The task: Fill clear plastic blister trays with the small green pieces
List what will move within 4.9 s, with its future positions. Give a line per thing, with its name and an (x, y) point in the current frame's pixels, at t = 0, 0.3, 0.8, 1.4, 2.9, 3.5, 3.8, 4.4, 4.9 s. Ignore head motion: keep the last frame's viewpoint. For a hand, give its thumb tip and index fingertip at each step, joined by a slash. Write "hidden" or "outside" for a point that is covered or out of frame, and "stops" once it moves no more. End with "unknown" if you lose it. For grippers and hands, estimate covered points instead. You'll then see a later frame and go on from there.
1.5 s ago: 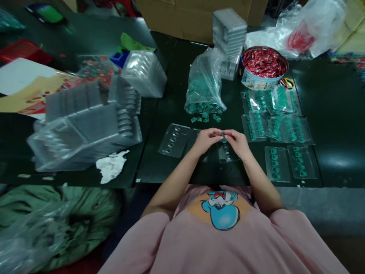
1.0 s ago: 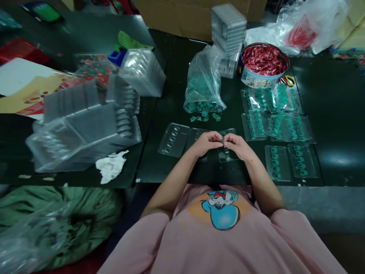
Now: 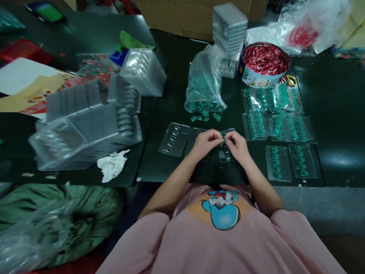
small green plastic piece: (224, 139) (224, 142) (227, 144) (221, 144) (222, 144) (222, 140) (221, 141) (230, 142) (228, 144)
left hand: (224, 141)/(221, 141) (225, 143)/(222, 143) (226, 147)/(226, 148) (220, 150)/(219, 151) (220, 144)/(218, 146) (221, 140)/(214, 137) (218, 139)/(212, 138) (230, 144)/(229, 140) (226, 146)/(228, 143)

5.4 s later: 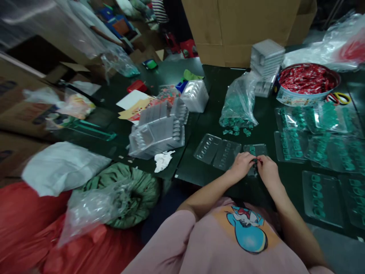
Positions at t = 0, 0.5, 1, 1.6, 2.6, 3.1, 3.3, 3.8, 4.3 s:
small green plastic piece: hidden hidden hidden (240, 135) (253, 160) (251, 161) (251, 161) (252, 160) (251, 156)
left hand: (254, 163)/(256, 159) (253, 163)/(254, 160) (247, 153)/(248, 151) (239, 139)/(242, 138) (254, 163)/(250, 160) (251, 163)/(248, 159) (250, 161)/(250, 158) (252, 162)/(249, 160) (252, 155)/(247, 155)
right hand: (259, 160)/(256, 159) (256, 161)/(254, 159) (254, 161)/(252, 158) (257, 158)/(255, 154) (253, 161)/(254, 161) (252, 162)/(254, 165) (252, 163)/(253, 165) (253, 163)/(255, 165) (254, 158)/(257, 158)

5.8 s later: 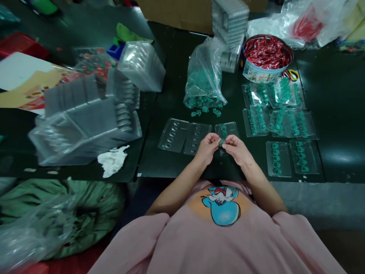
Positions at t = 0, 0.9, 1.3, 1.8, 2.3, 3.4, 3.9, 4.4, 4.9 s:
small green plastic piece: (222, 142) (227, 137) (229, 138) (228, 143) stops
small green plastic piece: hidden hidden hidden hidden hidden hidden hidden (217, 113) (221, 127)
left hand: (223, 140)/(217, 139) (224, 138)/(222, 134) (226, 138)/(228, 135) (224, 145)/(230, 143) (228, 147)/(231, 144) (226, 147)/(228, 146) (224, 144)/(226, 142) (216, 117)/(219, 117) (220, 127)/(217, 126)
right hand: (223, 145)/(227, 142) (229, 138)/(234, 135) (231, 139)/(231, 137) (233, 144)/(228, 143) (232, 147)/(229, 148) (230, 147)/(227, 146) (230, 147)/(227, 146) (231, 145)/(229, 145) (223, 130)/(221, 123)

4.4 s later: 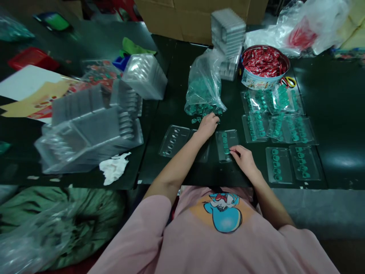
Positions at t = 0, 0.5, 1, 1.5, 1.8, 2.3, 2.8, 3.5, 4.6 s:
small green plastic piece: (217, 119) (220, 134) (204, 134) (216, 137) (220, 140) (220, 142) (222, 141) (222, 147) (224, 150)
left hand: (216, 124)/(219, 123) (219, 134)/(216, 133) (206, 133)/(204, 133) (216, 137)/(213, 135) (218, 141)/(220, 139) (218, 144)/(221, 142) (219, 144)/(223, 142) (223, 152)/(219, 150) (221, 154)/(218, 151)
right hand: (231, 151)/(229, 151) (223, 136)/(221, 129) (219, 123)/(218, 120) (218, 137)/(214, 136) (221, 141)/(218, 139) (221, 143)/(221, 144) (221, 142)/(222, 143) (224, 151)/(225, 152) (226, 150)/(232, 148)

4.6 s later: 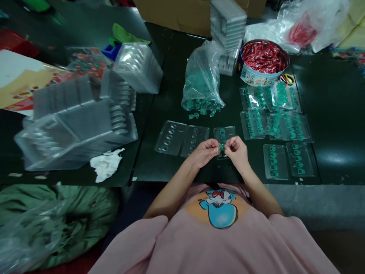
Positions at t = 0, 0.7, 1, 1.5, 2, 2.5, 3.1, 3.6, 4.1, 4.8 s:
clear plastic blister tray: (226, 143) (226, 143) (226, 143) (226, 143) (226, 143) (226, 143) (226, 143) (226, 140) (224, 137) (292, 125)
small green plastic piece: (222, 147) (222, 145) (220, 145) (222, 145) (225, 146) (228, 153) (227, 151) hidden hidden hidden
left hand: (219, 150)/(216, 147) (221, 144)/(218, 142) (220, 144)/(215, 140) (222, 144)/(218, 140) (225, 147)/(222, 141) (225, 153)/(227, 152) (226, 153)/(229, 154) (226, 156)/(227, 152) (229, 155)/(228, 154) (212, 144)/(215, 140)
right hand: (225, 147)/(231, 145) (223, 144)/(226, 142) (222, 146)/(227, 144) (227, 144)/(224, 143) (228, 144)/(228, 142) (230, 152)/(229, 152) (231, 152)/(228, 152) (236, 146)/(234, 143) (240, 142)/(235, 137) (307, 129)/(303, 124)

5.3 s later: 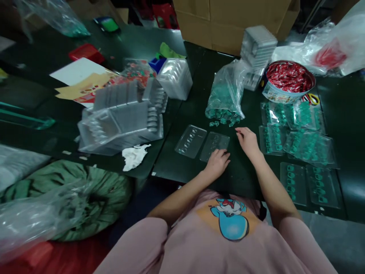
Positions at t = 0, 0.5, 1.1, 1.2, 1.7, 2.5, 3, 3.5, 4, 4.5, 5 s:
clear plastic blister tray: (214, 148) (228, 150) (228, 153) (228, 153) (228, 153) (227, 152) (232, 149) (231, 144) (231, 148) stops
small green plastic piece: hidden (233, 125) (230, 136) (229, 137) (231, 137) (233, 139) (232, 138) (230, 138) (228, 137) (228, 137) hidden
small green plastic piece: hidden hidden hidden hidden hidden hidden hidden (235, 124) (230, 125) (228, 133) (231, 140)
left hand: (228, 160)/(230, 155) (234, 148)/(236, 142) (229, 138)/(229, 133) (229, 138)/(229, 132) (231, 139)/(232, 133) (232, 140)/(235, 140) (231, 139)/(234, 137) (228, 137)/(231, 131) (227, 129)/(227, 126) (229, 134)/(227, 131) (229, 141)/(232, 140)
right hand: (239, 133)/(234, 129) (232, 127)/(230, 124) (231, 136)/(230, 135) (231, 137)/(230, 135) (232, 137)/(231, 139) (243, 140)/(240, 137) (240, 135)/(235, 136) (236, 126)/(232, 124) (232, 127)/(230, 124) (229, 135)/(228, 132) (239, 134)/(237, 133)

